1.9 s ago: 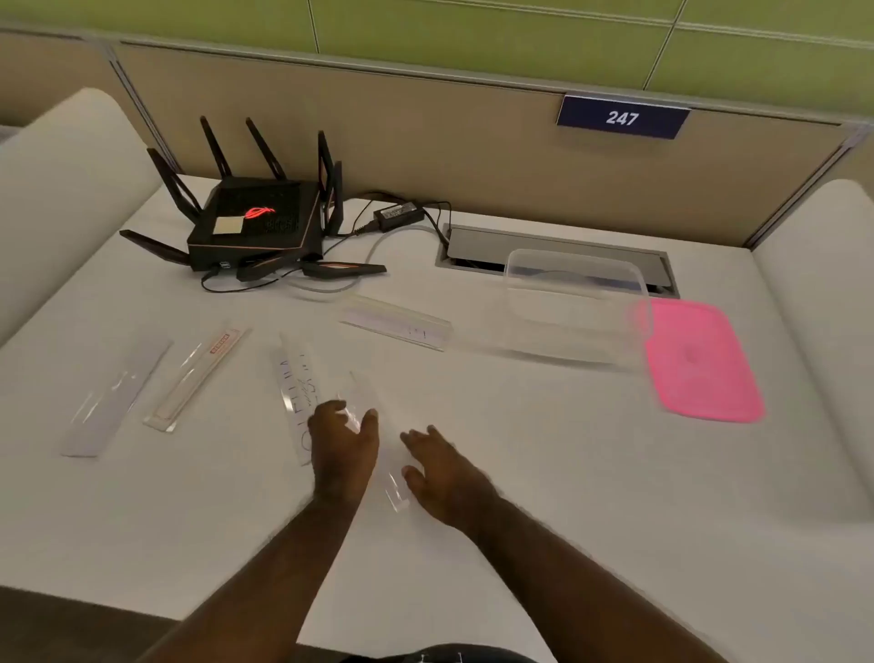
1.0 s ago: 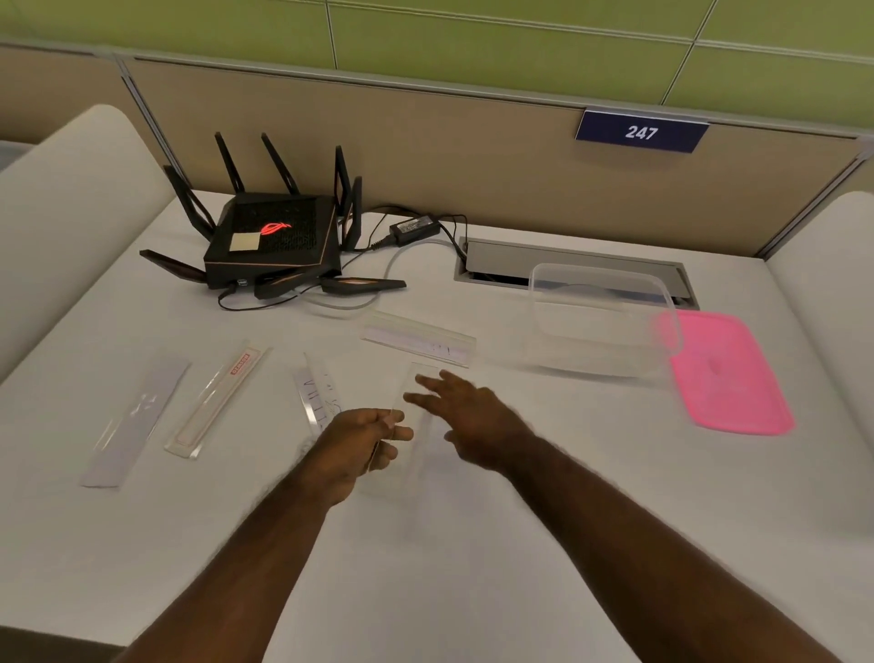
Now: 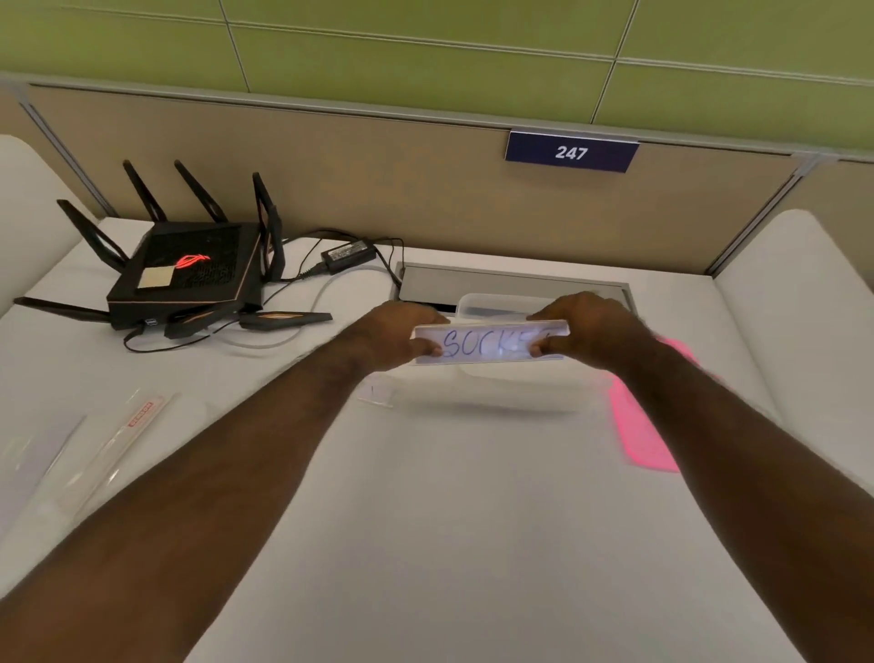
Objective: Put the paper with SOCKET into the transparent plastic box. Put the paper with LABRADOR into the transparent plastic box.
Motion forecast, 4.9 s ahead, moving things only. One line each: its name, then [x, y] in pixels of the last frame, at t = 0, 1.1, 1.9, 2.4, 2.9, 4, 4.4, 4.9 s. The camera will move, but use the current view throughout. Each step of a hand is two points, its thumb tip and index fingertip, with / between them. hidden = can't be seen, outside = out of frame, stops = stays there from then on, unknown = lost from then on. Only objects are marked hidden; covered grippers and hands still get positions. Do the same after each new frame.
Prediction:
SOCKET paper in clear holder: [490, 342] [525, 378] stops
LABRADOR paper in clear holder: [376, 392] [376, 392] [376, 392] [376, 392] [326, 376] [336, 384] [349, 395] [438, 328]
left hand: [439, 348]/[443, 320] [480, 367]/[475, 352] [416, 297]/[439, 281] [274, 341]/[280, 317] [277, 369]/[286, 343] [330, 362]/[336, 354] [336, 364]/[357, 359] [376, 337]/[385, 316]
right hand: [530, 349]/[527, 324] [554, 383]/[570, 359] [524, 301]/[527, 284] [377, 341]/[382, 329] [375, 379]/[372, 371] [391, 376]/[341, 356] [395, 377]/[377, 342] [483, 328]/[479, 309]

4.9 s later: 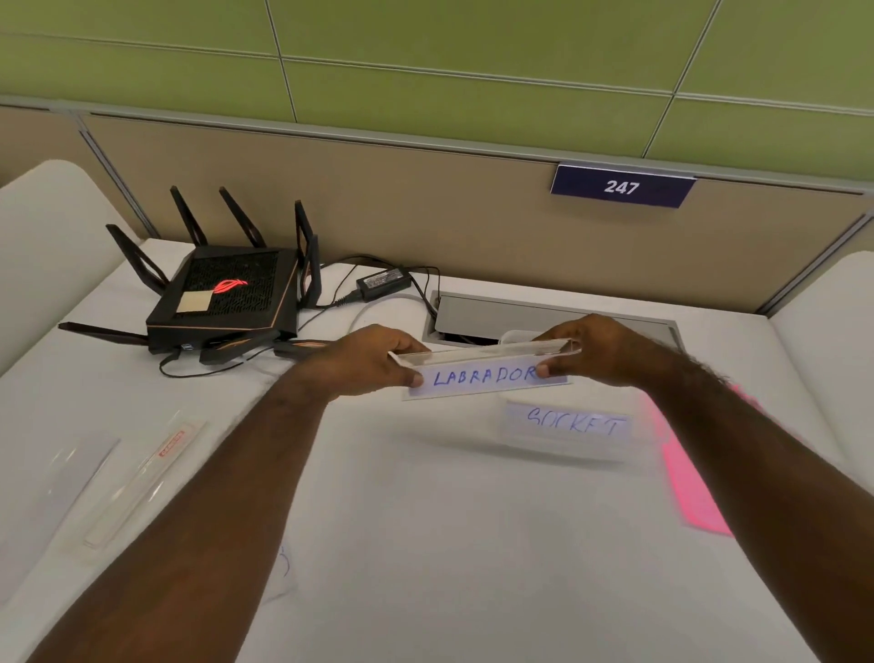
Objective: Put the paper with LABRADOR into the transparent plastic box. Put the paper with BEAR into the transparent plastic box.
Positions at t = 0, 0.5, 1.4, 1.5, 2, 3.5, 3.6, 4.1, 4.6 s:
LABRADOR paper in clear holder: [486, 370] [578, 367] [570, 386] [569, 387] [563, 391] stops
BEAR paper in clear holder: [280, 567] [280, 567] [280, 567] [280, 567] [280, 567] [243, 521] [244, 521] [264, 493] [281, 473]
left hand: [422, 379]/[430, 356] [520, 357]/[524, 335] [513, 366]/[510, 359] [513, 370]/[509, 361] [528, 359]/[536, 347] [257, 515]/[247, 511] [271, 524]/[256, 513] [249, 502]/[259, 487] [264, 485]/[279, 466]
right hand: [535, 374]/[530, 352] [618, 376]/[622, 350] [604, 396]/[624, 377] [605, 393]/[624, 377] [598, 383]/[610, 367] [276, 526]/[264, 482] [278, 525]/[263, 483] [317, 475]/[282, 433] [328, 440]/[327, 380]

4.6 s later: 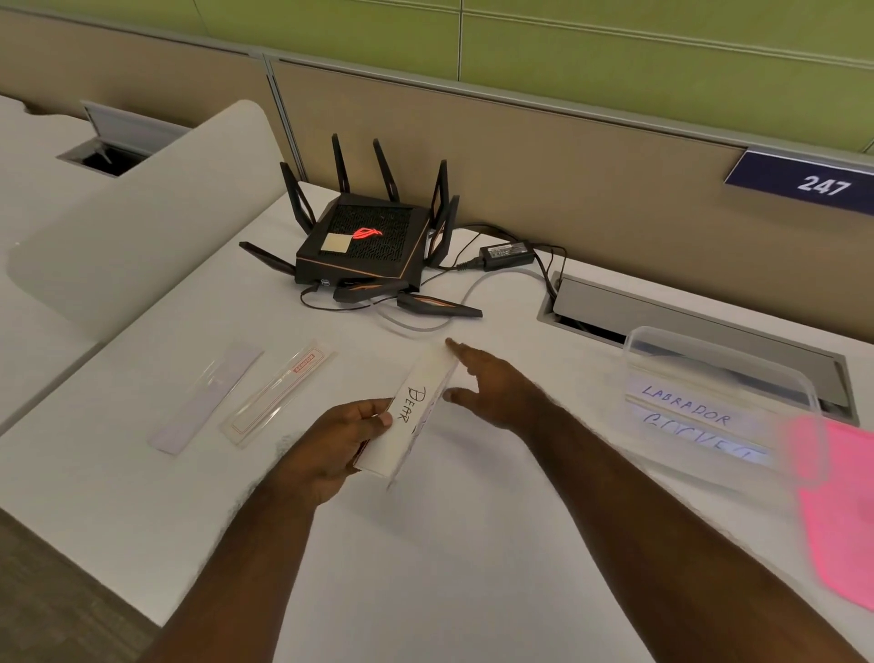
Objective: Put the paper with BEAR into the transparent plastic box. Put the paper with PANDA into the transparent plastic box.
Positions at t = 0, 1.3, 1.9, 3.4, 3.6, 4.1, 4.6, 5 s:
BEAR paper in clear holder: [410, 410] [549, 391] [697, 389] [698, 439] stops
left hand: [389, 417]/[402, 404] [486, 393]/[491, 361] [638, 376]/[629, 345] [666, 366]/[666, 348] [638, 351]/[642, 327] [463, 319]/[463, 288] [287, 367]/[276, 340] [266, 383]/[267, 383]
right hand: [446, 392]/[452, 336] [596, 415]/[592, 384] [737, 414]/[748, 385] [755, 410]/[767, 388] [736, 384]/[748, 361] [513, 340]/[523, 302] [330, 389]/[333, 342] [300, 409]/[304, 364]

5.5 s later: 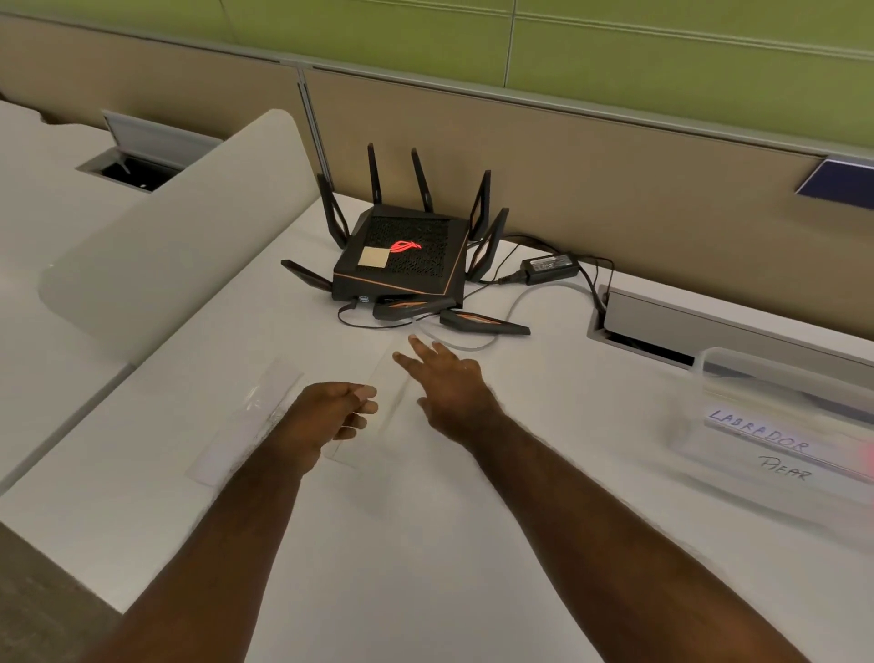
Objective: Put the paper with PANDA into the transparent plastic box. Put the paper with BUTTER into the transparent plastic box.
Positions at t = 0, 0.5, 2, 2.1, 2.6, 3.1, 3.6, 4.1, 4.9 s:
PANDA paper in clear holder: [371, 410] [501, 437] [794, 423] [788, 424] [785, 429] [768, 427] stops
left hand: [366, 387]/[375, 394] [475, 405]/[494, 416] [736, 404]/[728, 381] [725, 398]/[720, 381] [725, 395]/[721, 379] [687, 370]/[687, 337] [499, 377]/[479, 330] [307, 410]/[282, 372] [215, 445]/[223, 436]
right hand: [425, 399]/[399, 349] [554, 418]/[535, 373] [852, 454]/[868, 428] [847, 452]/[865, 429] [829, 448]/[855, 426] [790, 386]/[792, 353] [544, 380]/[553, 335] [380, 408]/[382, 362] [272, 458]/[259, 403]

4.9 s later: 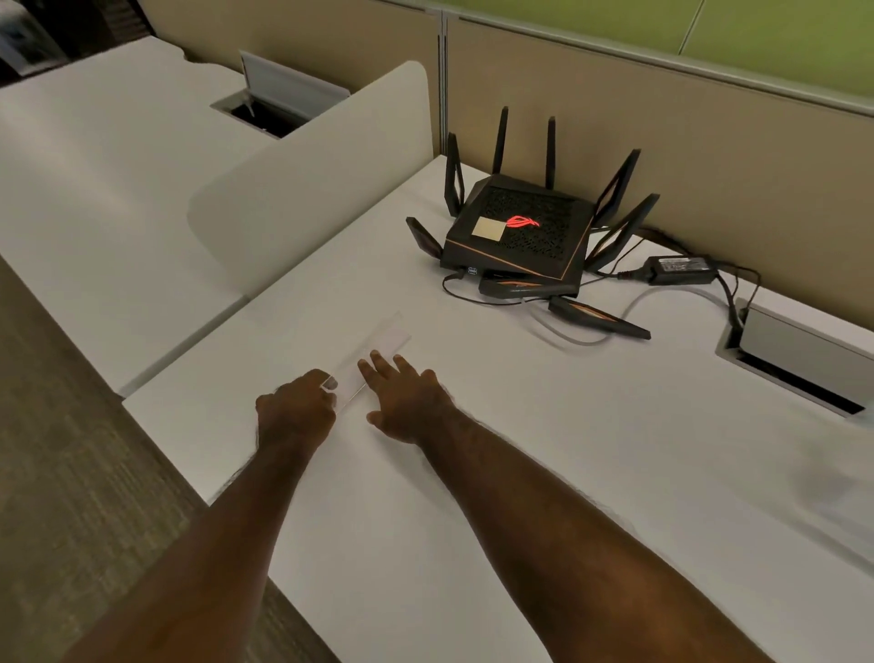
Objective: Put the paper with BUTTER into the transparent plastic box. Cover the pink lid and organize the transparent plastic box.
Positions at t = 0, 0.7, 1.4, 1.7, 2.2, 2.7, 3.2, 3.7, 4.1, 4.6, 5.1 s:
BUTTER paper in clear holder: [352, 372] [492, 380] [778, 423] outside outside outside outside stops
left hand: [321, 388]/[327, 381] [472, 375]/[483, 374] [707, 415]/[712, 373] outside outside outside outside outside outside outside outside
right hand: [370, 412]/[364, 357] [550, 372]/[523, 315] [861, 449]/[842, 402] outside outside outside outside outside outside outside outside

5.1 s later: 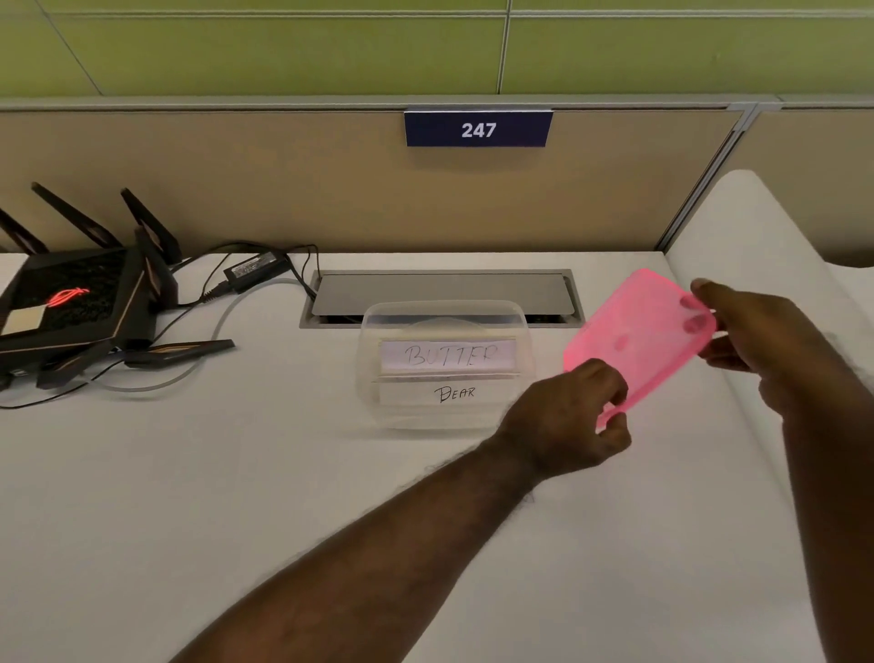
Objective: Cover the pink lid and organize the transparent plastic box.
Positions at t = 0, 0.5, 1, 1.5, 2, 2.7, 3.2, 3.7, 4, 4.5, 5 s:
pink plastic lid: [638, 344] [521, 290] [452, 344] [446, 351] [447, 350] [448, 352] [444, 354] [445, 353] [447, 353] stops
left hand: [617, 415]/[614, 394] [451, 324]/[454, 317] [355, 362]/[357, 376] [353, 367]/[351, 370] [365, 358]/[358, 352] [365, 363]/[363, 371] [364, 396]/[366, 395] [362, 395]/[363, 375] [391, 323]/[369, 317] [390, 330]/[369, 319] [391, 329]/[377, 320]
right hand: [694, 282]/[686, 307] [570, 274]/[597, 269] [500, 317]/[533, 317] [493, 322]/[528, 315] [497, 322]/[524, 314] [522, 374]/[528, 385] [519, 379]/[525, 382] [523, 368]/[528, 382] [523, 370]/[531, 382] [506, 296]/[509, 312] [502, 292]/[509, 311]

